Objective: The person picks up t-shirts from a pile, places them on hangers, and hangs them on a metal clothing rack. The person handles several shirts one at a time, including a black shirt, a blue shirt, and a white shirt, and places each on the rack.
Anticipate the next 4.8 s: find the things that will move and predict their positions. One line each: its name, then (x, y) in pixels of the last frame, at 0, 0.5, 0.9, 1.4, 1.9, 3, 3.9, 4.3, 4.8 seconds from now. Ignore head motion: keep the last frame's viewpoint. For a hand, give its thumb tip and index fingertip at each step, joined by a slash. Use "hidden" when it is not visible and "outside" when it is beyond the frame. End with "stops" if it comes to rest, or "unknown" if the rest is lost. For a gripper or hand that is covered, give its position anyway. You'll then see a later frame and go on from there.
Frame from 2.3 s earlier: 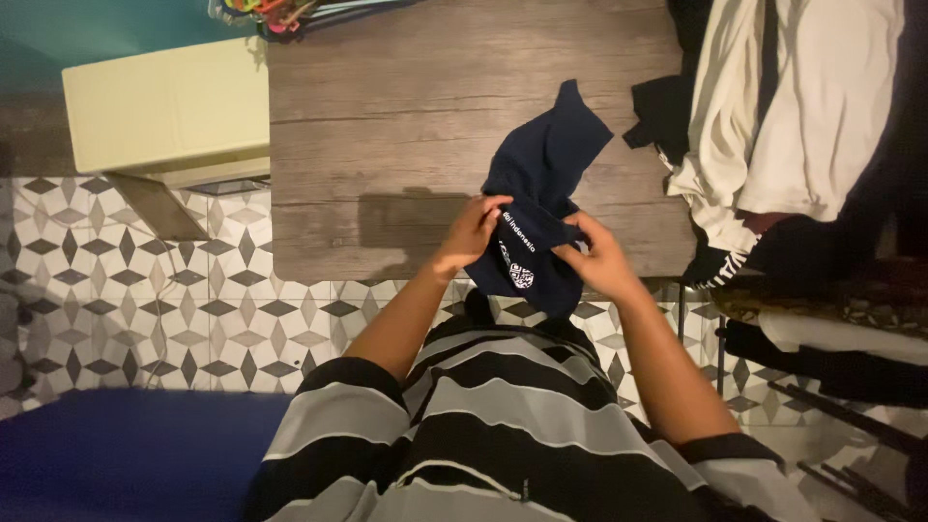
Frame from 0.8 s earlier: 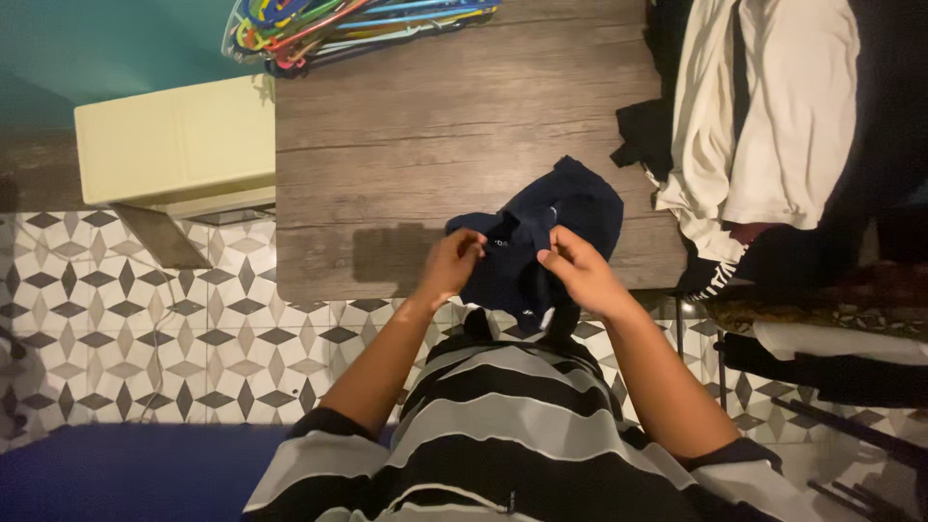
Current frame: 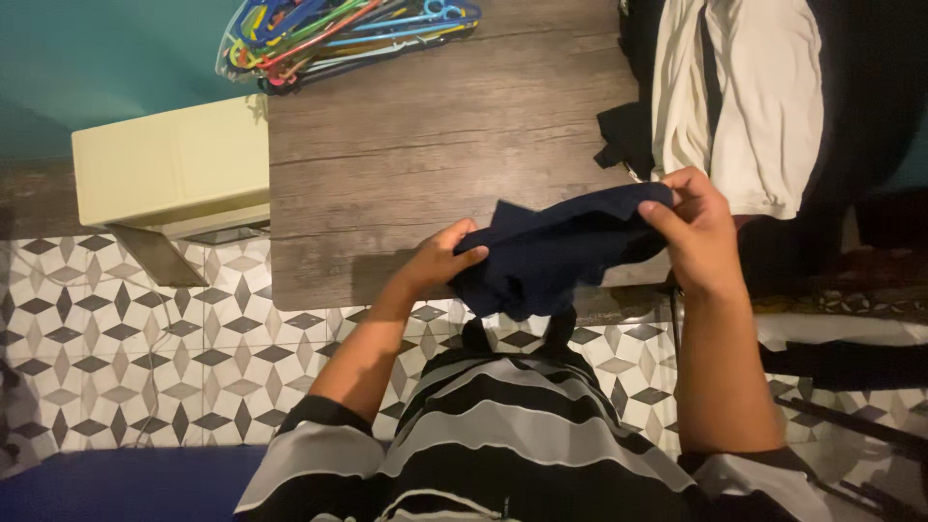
navy Hyundai Stargazer t-shirt: (551, 254) (522, 264) (525, 271) (528, 262) (522, 273) (468, 255) (456, 196) (463, 195) (464, 217)
left hand: (488, 251)/(480, 246) (431, 238)/(420, 225) (431, 215)/(431, 219) (423, 214)/(420, 217) (407, 272)/(403, 274) (322, 204)/(305, 212) (306, 107)/(291, 117) (332, 92)/(318, 101) (357, 125)/(348, 133)
right hand: (644, 208)/(657, 193) (655, 181)/(654, 170) (634, 198)/(632, 192) (653, 220)/(651, 203) (636, 224)/(642, 216) (652, 167)/(665, 173) (623, 86)/(635, 88) (616, 74)/(628, 75) (546, 101)/(563, 98)

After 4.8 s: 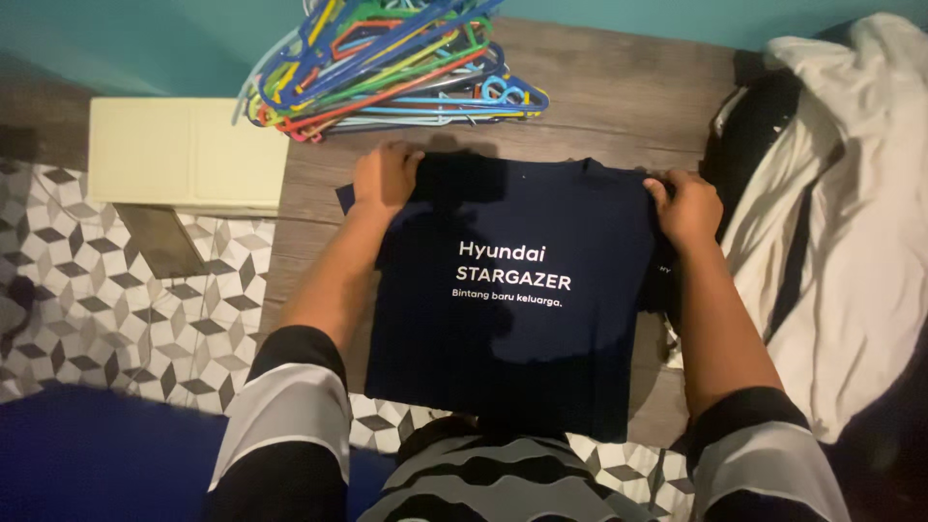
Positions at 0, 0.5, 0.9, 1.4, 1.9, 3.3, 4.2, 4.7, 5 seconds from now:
navy Hyundai Stargazer t-shirt: (510, 287) (503, 268) (523, 230) (523, 230) (523, 230) (523, 230) (510, 285) stops
blue plastic hanger: hidden (438, 14) (438, 14) (438, 14) (428, 33) (503, 111) (599, 211) (582, 197) (549, 186)
left hand: (420, 153)/(408, 156) (439, 176)/(428, 156) (459, 200)/(451, 170) (441, 182)/(435, 160) (371, 95)/(348, 47) (423, 160)/(399, 117) (472, 181)/(486, 162) (470, 183)/(478, 177) (477, 182)/(483, 176)
right hand: (645, 181)/(666, 183) (609, 182)/(626, 170) (555, 218)/(569, 197) (520, 219)/(534, 202) (505, 228)/(519, 210) (530, 211)/(542, 201) (601, 191)/(597, 173) (583, 171)/(579, 154) (538, 169)/(531, 151)

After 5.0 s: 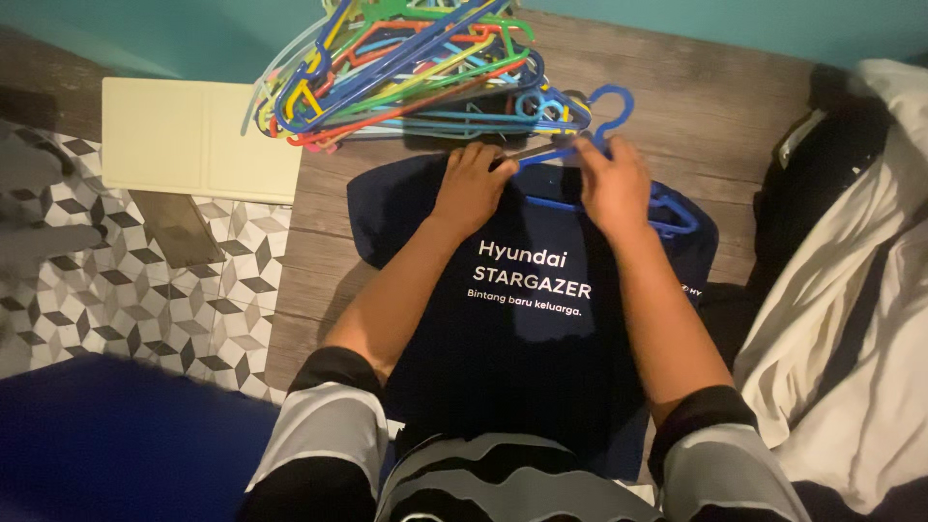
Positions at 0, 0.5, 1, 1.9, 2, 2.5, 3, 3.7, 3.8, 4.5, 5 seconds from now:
navy Hyundai Stargazer t-shirt: (525, 297) (518, 300) (509, 303) (507, 301) (506, 300) (504, 298) (507, 294) (503, 299) (503, 298) (496, 309) (502, 341)
blue plastic hanger: (594, 177) (575, 181) (538, 187) (507, 180) (503, 179) (496, 183) (495, 167) (509, 173) (508, 172) (525, 179) (561, 235)
left hand: (505, 177)/(513, 169) (492, 162)/(489, 160) (508, 174)/(507, 161) (496, 174)/(499, 155) (504, 174)/(497, 158) (492, 168)/(480, 167) (491, 154)/(483, 142) (511, 163)/(512, 141) (509, 163)/(509, 143) (525, 190)/(516, 182) (441, 249)/(448, 220)
right hand: (584, 165)/(578, 142) (565, 174)/(561, 152) (526, 184)/(522, 156) (572, 197)/(574, 191) (566, 202)/(566, 196) (578, 195)/(573, 188) (612, 212)/(610, 204) (596, 211)/(604, 194) (597, 205)/(606, 194) (566, 222)/(576, 200) (607, 307)/(615, 294)

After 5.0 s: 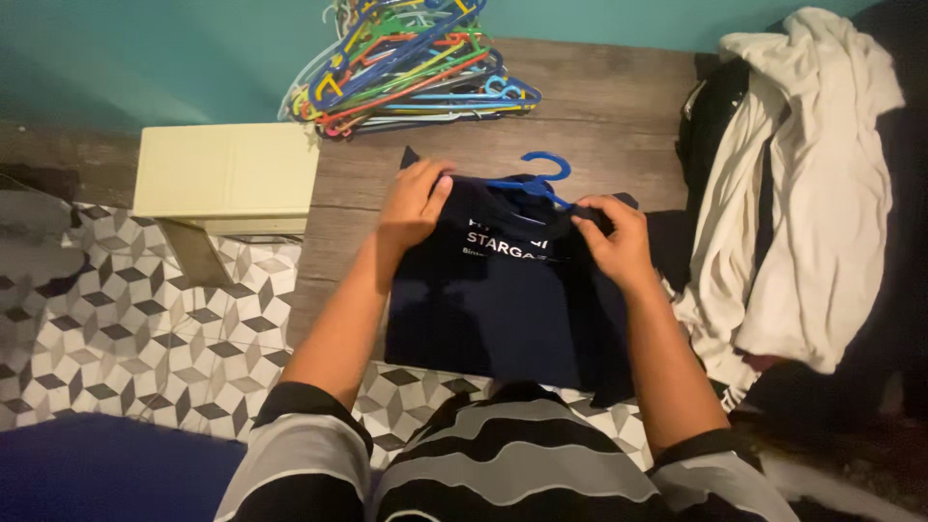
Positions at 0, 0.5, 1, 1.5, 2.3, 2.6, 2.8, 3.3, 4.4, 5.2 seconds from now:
navy Hyundai Stargazer t-shirt: (508, 283) (528, 322) (528, 364) (522, 414) (511, 402) (504, 385) (518, 382) (513, 380) (517, 368) (530, 351)
blue plastic hanger: (534, 193) (571, 251) (552, 302) (535, 349) (536, 325) (553, 313) (560, 305) (576, 302) (563, 281) (568, 243)
left hand: (453, 182)/(454, 168) (451, 260)/(434, 251) (472, 325)/(456, 306) (443, 367)/(432, 356) (453, 340)/(441, 331) (436, 331)/(448, 308) (438, 319)/(441, 303) (441, 316)/(441, 298) (444, 293)/(433, 278) (426, 301)/(414, 254)
right hand: (577, 220)/(580, 207) (624, 276)/(631, 262) (610, 325)/(620, 309) (643, 383)/(659, 363) (631, 354)/(639, 337) (634, 347)/(643, 332) (642, 344)/(651, 331) (655, 336)/(664, 323) (650, 334)/(659, 305) (700, 301)/(697, 295)

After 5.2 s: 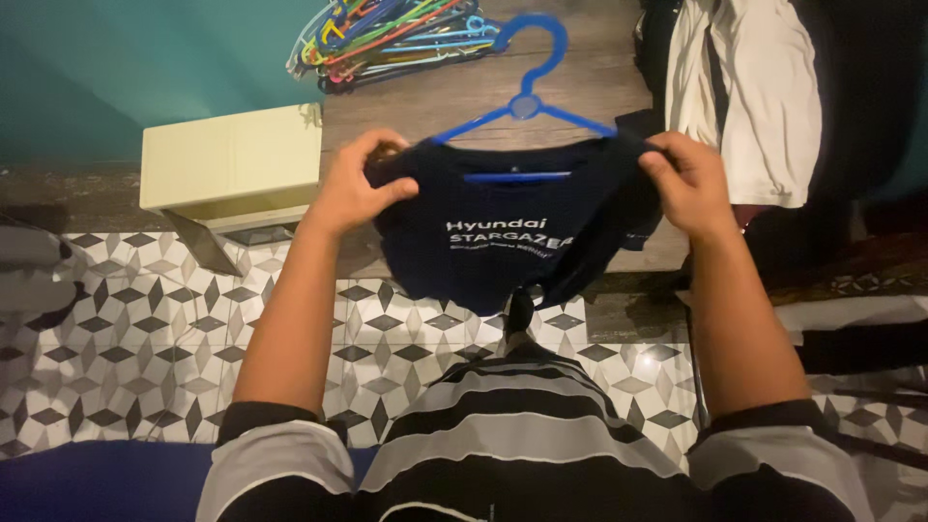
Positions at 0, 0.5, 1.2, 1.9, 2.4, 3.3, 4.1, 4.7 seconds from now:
navy Hyundai Stargazer t-shirt: (510, 228) (514, 223) (599, 283) (802, 367) (851, 382) (868, 345) (899, 328) (926, 308)
blue plastic hanger: (525, 119) (557, 133) (635, 245) (901, 320) outside outside outside outside
left hand: (415, 187)/(401, 153) (374, 198)/(359, 192) (400, 180)/(397, 174) (798, 309)/(793, 297) (903, 324)/(897, 318) (900, 282)/(894, 274) outside outside
right hand: (641, 156)/(639, 156) (662, 170)/(663, 165) (746, 289)/(740, 285) outside outside outside outside outside

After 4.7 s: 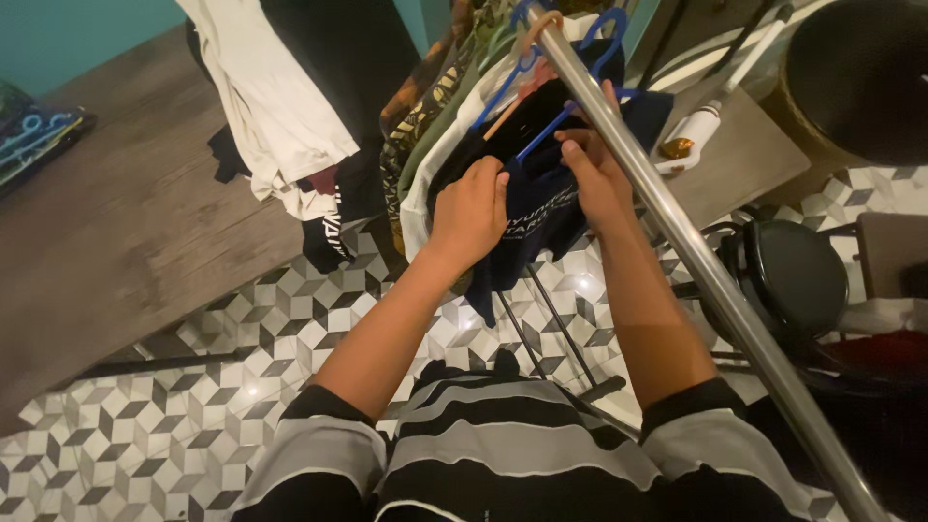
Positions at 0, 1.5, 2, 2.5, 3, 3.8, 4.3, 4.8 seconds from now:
navy Hyundai Stargazer t-shirt: (539, 210) (540, 187) (513, 190) (513, 190) (513, 190) (513, 190) hidden hidden
blue plastic hanger: (577, 104) (556, 98) (556, 98) (556, 98) (556, 98) hidden hidden hidden
white shirt: (283, 80) (283, 80) (283, 80) (283, 80) (283, 80) (283, 80) (283, 80) (242, 70)
left hand: (503, 176)/(497, 175) (486, 194)/(473, 168) (493, 422)/(519, 407) (336, 455)/(351, 448) (83, 487)/(116, 482) outside (160, 241)/(167, 247) (229, 245)/(235, 239)
right hand: (566, 148)/(603, 94) (565, 173)/(574, 148) (523, 200)/(528, 181) (423, 203)/(425, 182) (323, 215)/(324, 194) (221, 218)/(219, 205) (254, 143)/(258, 135) (287, 148)/(281, 130)

